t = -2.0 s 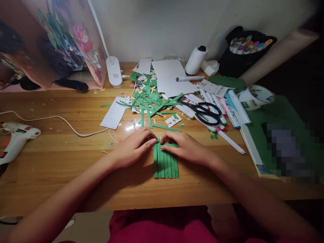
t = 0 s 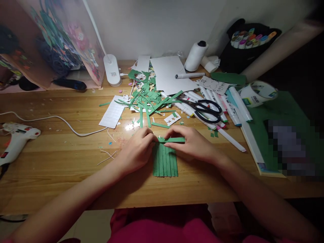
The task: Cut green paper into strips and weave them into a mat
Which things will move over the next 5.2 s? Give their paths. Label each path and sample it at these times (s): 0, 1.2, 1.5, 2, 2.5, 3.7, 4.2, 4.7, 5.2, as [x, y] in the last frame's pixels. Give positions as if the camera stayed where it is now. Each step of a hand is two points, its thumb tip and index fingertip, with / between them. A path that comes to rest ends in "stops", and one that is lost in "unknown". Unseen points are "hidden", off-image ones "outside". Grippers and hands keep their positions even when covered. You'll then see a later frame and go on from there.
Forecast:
green paper strip: [173, 140] [151, 137] [151, 137] [151, 136] [154, 136] [173, 140] [166, 139] [159, 138] [161, 137]
left hand: [154, 142]/[158, 142] [156, 141]/[157, 138] [155, 142]/[156, 138] [156, 141]/[157, 139] [158, 144]/[159, 136] [157, 143]/[160, 143] [164, 144]/[161, 145] stops
right hand: [165, 145]/[165, 141] [161, 160]/[156, 138] [160, 162]/[156, 139] [160, 143]/[160, 141] [165, 131]/[161, 126] [170, 142]/[164, 140] [168, 149]/[166, 138] [169, 149]/[166, 141] [170, 133]/[170, 132]

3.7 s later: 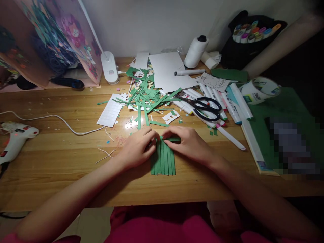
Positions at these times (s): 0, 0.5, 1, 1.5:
green paper strip: [171, 139] [164, 138] [157, 136] [158, 136]
left hand: [154, 141]/[158, 141] [162, 143]/[159, 143] stops
right hand: [168, 140]/[162, 139] [165, 148]/[164, 137] [166, 148]/[163, 140] [168, 132]/[168, 130]

